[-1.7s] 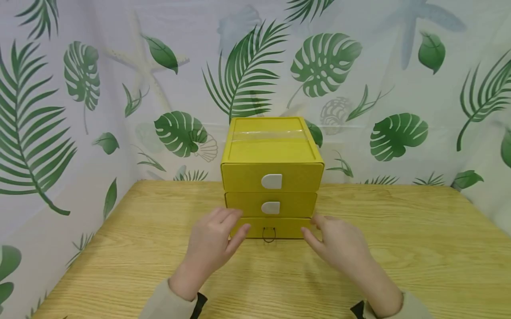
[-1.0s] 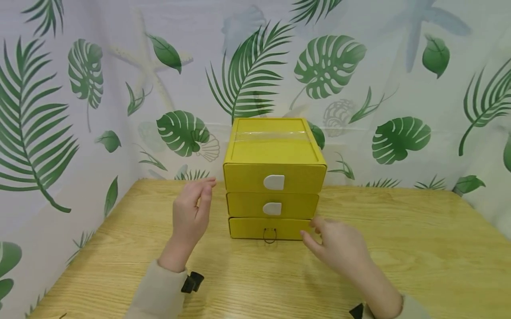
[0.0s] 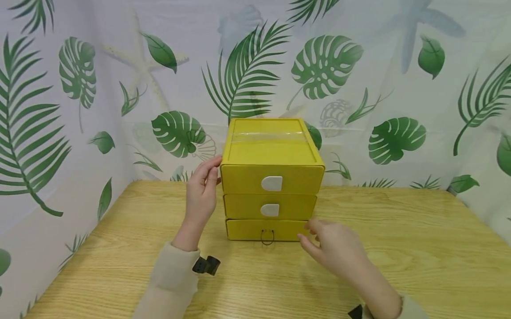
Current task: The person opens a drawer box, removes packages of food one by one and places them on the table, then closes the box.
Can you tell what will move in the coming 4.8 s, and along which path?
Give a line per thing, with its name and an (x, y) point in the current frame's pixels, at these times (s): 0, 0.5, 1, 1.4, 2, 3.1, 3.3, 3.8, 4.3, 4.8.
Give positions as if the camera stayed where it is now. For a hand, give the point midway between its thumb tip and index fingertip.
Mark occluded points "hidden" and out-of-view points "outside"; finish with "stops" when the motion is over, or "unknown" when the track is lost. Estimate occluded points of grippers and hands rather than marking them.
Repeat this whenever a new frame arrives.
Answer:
right hand: (306, 228) (301, 216) (290, 200) (280, 190) (270, 195) (276, 187) (277, 186) (275, 180) stops

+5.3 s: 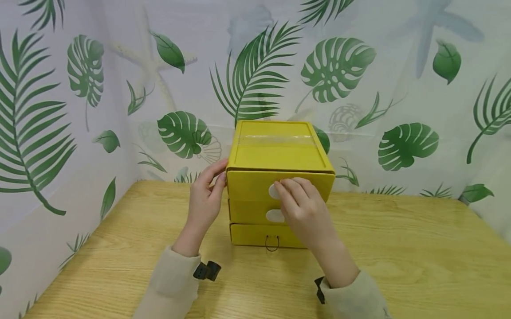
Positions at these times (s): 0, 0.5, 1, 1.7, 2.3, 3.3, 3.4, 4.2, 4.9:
yellow top drawer with white handle: (280, 186) (281, 189) (281, 193) (282, 196) (282, 199) (284, 205) (283, 205) (284, 210) (285, 214)
right hand: (284, 186) (286, 190) (287, 195) (289, 199) (289, 202) (290, 208) (290, 209) (290, 215) (290, 220)

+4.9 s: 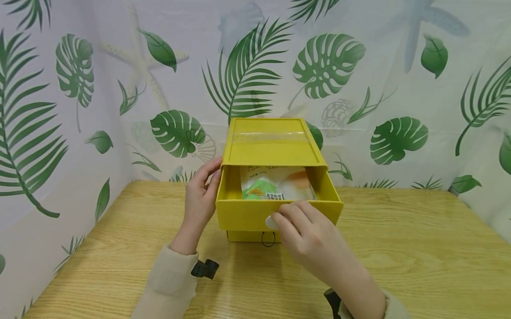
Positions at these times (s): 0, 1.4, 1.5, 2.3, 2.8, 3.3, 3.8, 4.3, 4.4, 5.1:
yellow top drawer with white handle: (279, 209) (278, 222) (278, 222) (278, 225) stops
right hand: (283, 215) (280, 229) (280, 230) (279, 233) (279, 236) (280, 239) (280, 239) (280, 241) (280, 241) (283, 238)

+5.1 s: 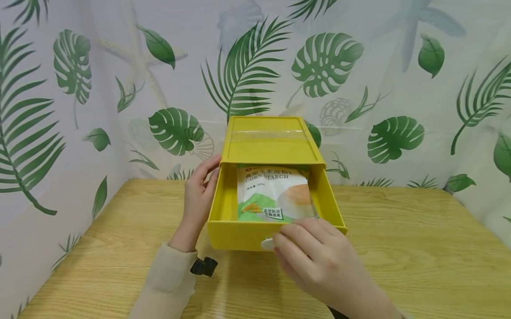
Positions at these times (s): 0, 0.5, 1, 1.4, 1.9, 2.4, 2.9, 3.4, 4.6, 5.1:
white and green corn starch bag: (275, 193) (275, 193) (275, 193) (275, 193) (275, 193) (275, 193) (272, 194) (268, 193) (262, 193) (257, 193)
right hand: (282, 235) (291, 227) (305, 205) (308, 199) (308, 195) (310, 201) (307, 198) (302, 198) (293, 199) (289, 198)

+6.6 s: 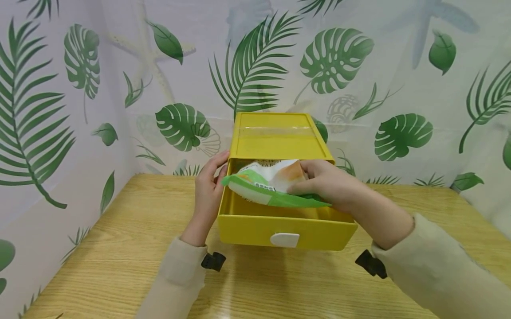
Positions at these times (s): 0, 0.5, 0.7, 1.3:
white and green corn starch bag: (273, 183) (283, 179) (287, 174) (318, 147)
right hand: (291, 186) (297, 178) (300, 172) (352, 154)

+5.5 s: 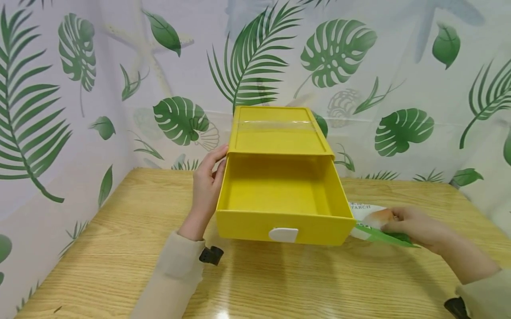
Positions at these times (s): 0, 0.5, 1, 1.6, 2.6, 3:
white and green corn starch bag: (370, 222) (369, 234) (367, 237) (361, 236) (356, 241) (357, 239)
right hand: (381, 220) (380, 233) (379, 230) (350, 242) (348, 256) (348, 258)

